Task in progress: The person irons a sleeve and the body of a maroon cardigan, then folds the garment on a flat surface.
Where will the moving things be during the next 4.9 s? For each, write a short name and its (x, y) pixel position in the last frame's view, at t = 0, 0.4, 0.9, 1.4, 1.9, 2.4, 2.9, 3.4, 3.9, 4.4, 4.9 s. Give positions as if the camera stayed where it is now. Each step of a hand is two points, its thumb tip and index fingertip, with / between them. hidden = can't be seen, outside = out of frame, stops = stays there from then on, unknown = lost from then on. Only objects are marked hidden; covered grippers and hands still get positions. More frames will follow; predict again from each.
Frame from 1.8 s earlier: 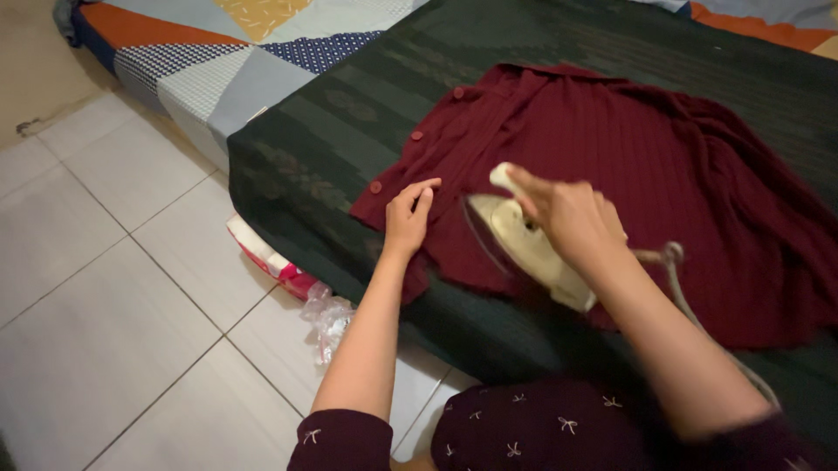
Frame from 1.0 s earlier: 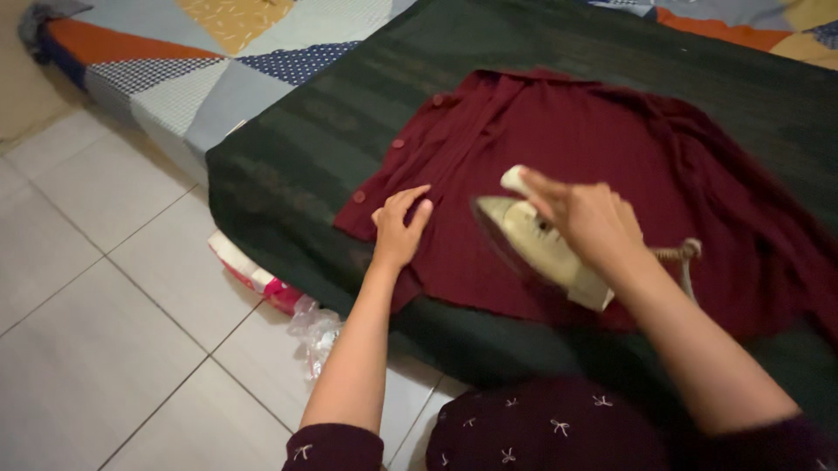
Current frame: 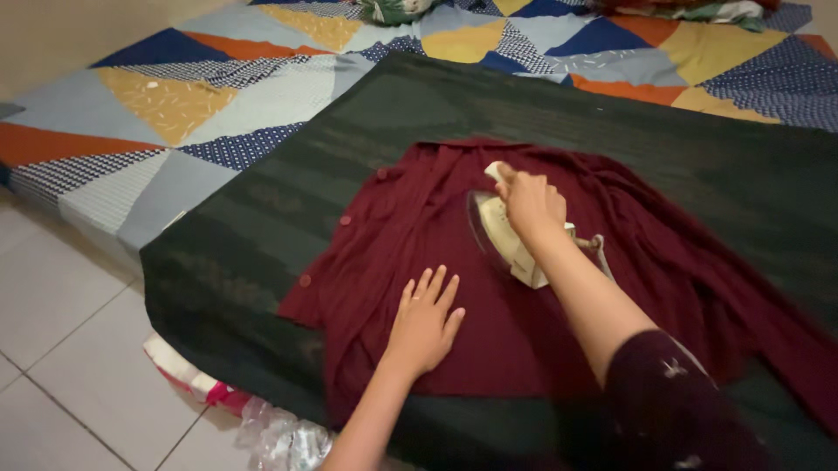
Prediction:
cream electric iron: (508, 238) (533, 267) (557, 243) (586, 260) (577, 219) (615, 293) (572, 213) (617, 274) (578, 212) (653, 324) (615, 305)
left hand: (459, 310)/(452, 275) (456, 312)/(448, 274) (484, 300)/(476, 258) (482, 290)/(472, 252) (488, 287)/(475, 250) (485, 279)/(470, 244) (484, 283)/(467, 247) (481, 277)/(462, 242) (483, 273)/(464, 238) stops
right hand: (496, 185)/(496, 166) (510, 220)/(505, 196) (545, 192)/(544, 169) (568, 206)/(566, 184) (572, 165)/(583, 156) (588, 242)/(580, 214) (567, 163)/(572, 150) (598, 219)/(598, 194) (576, 162)/(583, 150) (634, 267)/(630, 236) (592, 261)/(582, 230)

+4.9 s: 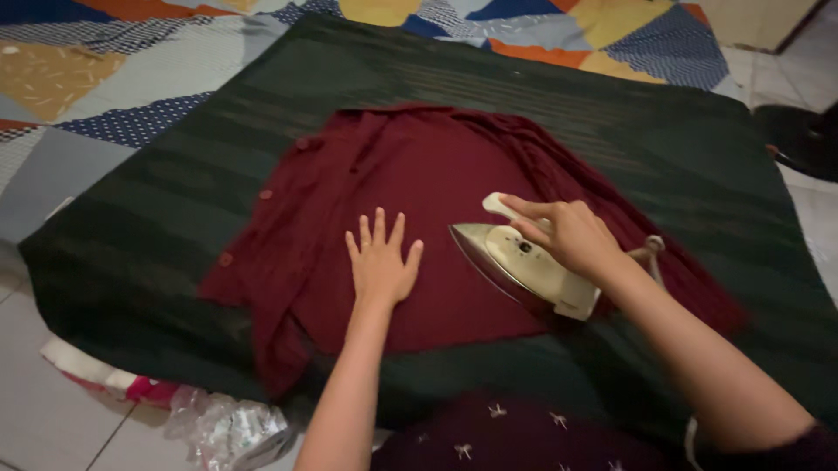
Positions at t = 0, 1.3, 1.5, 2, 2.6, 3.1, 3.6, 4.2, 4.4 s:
cream electric iron: (530, 266) (426, 171) (417, 185) (428, 167) (512, 195) (542, 264) (444, 247) (525, 203) (522, 219)
left hand: (419, 243)/(398, 213) (403, 232)/(352, 209) (390, 223)/(340, 204) (382, 224)/(339, 202) (409, 242)/(385, 214) (400, 243)/(372, 222) (377, 244)/(340, 221) (341, 244)/(324, 232) (286, 252)/(316, 233)
right hand: (509, 227)/(500, 198) (410, 123)/(411, 104) (389, 144)/(386, 124) (418, 122)/(421, 109) (510, 140)/(517, 133) (524, 218)/(519, 192) (416, 205)/(407, 178) (515, 147)/(523, 137) (500, 169)/(502, 146)

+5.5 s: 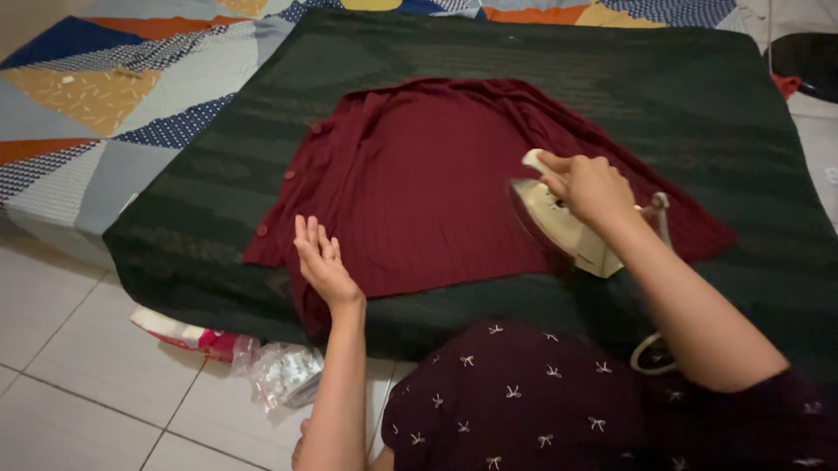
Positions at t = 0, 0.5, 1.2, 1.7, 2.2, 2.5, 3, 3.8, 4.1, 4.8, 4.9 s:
cream electric iron: (568, 228) (414, 284) (579, 246) (618, 254) (791, 138) (808, 145) (782, 182) stops
left hand: (296, 242)/(299, 217) (254, 256)/(264, 224) (452, 240)/(426, 211) (510, 255)/(482, 219) (605, 244)/(563, 213) (603, 241)/(580, 211) (556, 196)/(536, 173) (400, 205)/(357, 192) (375, 220)/(352, 204) (328, 211)/(318, 212) (328, 210)/(321, 210)
right hand: (542, 179)/(542, 152) (382, 264)/(364, 242) (552, 194)/(549, 166) (589, 214)/(606, 184) (736, 171)/(770, 152) (740, 185)/(780, 172) (751, 162)/(753, 151) (572, 181)/(581, 173) (509, 193)/(516, 182) (540, 181)/(549, 174) (546, 183)/(554, 174)

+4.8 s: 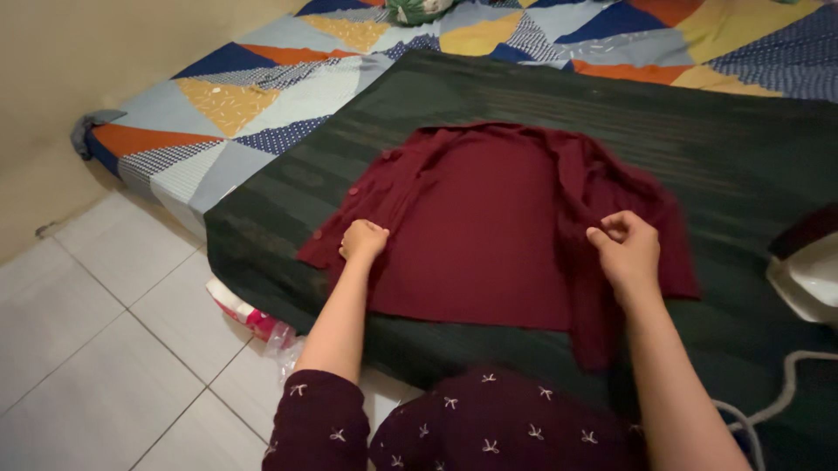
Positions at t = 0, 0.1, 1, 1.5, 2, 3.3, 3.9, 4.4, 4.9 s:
maroon buttoned cardigan: (491, 229) (492, 230) (514, 237) (499, 237) (503, 240) (478, 257) (535, 263) (548, 267) (547, 273)
left hand: (385, 228)/(377, 228) (385, 227)/(379, 227) (608, 264)/(594, 262) (561, 252)/(554, 237) (582, 255)/(580, 257) (514, 236)/(513, 223) (519, 233)/(511, 234) (531, 245)/(514, 244) (533, 217)/(525, 202)
right hand: (592, 231)/(603, 226) (599, 235)/(609, 227) (628, 272)/(609, 258) (632, 255)/(612, 233) (588, 279)/(587, 240) (588, 202)/(585, 200) (623, 221)/(639, 211) (592, 240)/(595, 198) (589, 233)/(580, 222)

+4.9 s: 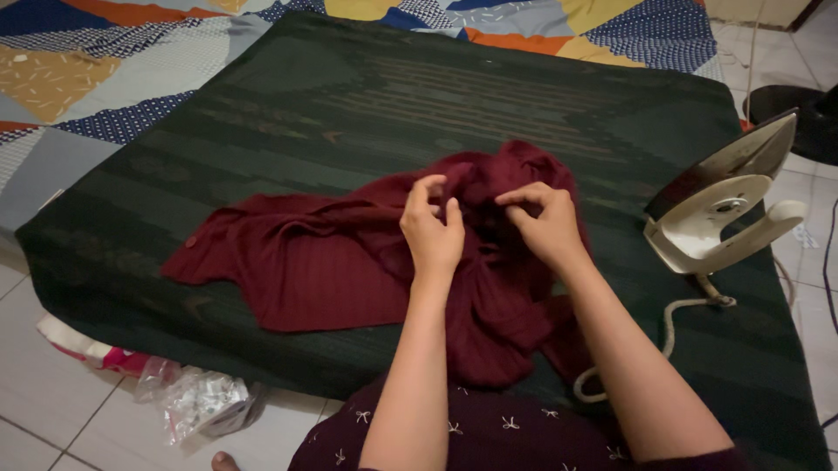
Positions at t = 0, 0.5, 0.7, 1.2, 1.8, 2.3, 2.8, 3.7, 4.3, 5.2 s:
maroon buttoned cardigan: (469, 259) (459, 263) (453, 258) (466, 264) (457, 265) (456, 261) (437, 252) (451, 237) (452, 260) (452, 267)
left hand: (450, 198)/(440, 182) (440, 216)/(439, 174) (423, 203)/(429, 184) (448, 244)/(463, 219) (457, 232)/(452, 218) (463, 229)/(458, 216) (449, 162)/(442, 150) (393, 135)/(372, 127) (374, 150)/(373, 127) (378, 167)/(372, 150)
right hand: (508, 211)/(499, 200) (484, 247)/(490, 233) (494, 248)/(498, 226) (493, 225)/(492, 207) (486, 211)/(483, 195) (486, 210)/(492, 196) (484, 205)/(493, 194) (513, 150)/(528, 143) (512, 180)/(533, 162) (510, 175)/(522, 154)

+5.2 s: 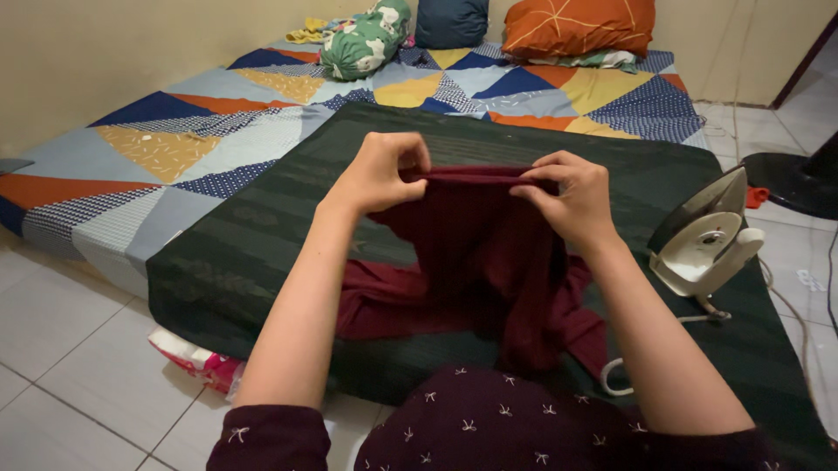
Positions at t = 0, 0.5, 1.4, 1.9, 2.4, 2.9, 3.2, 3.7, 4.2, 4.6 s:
maroon buttoned cardigan: (478, 255) (473, 255) (434, 217) (408, 203) (411, 183) (503, 17) (455, 81) (429, 230) (409, 232) (380, 239)
left hand: (425, 185)/(422, 174) (425, 163)/(435, 155) (404, 86)/(392, 72) (338, 91)/(325, 82) (340, 61)/(324, 60) outside (351, 36)/(341, 15) (420, 257)/(394, 189) (387, 207)/(388, 189) (331, 192)/(331, 178)
right hand: (516, 189)/(523, 174) (500, 197)/(503, 181) (510, 228)/(511, 211) (554, 213)/(561, 203) (568, 203)/(573, 184) (695, 136)/(695, 116) (696, 112)/(694, 80) (483, 181)/(457, 164) (492, 183)/(471, 170) (454, 204)/(448, 181)

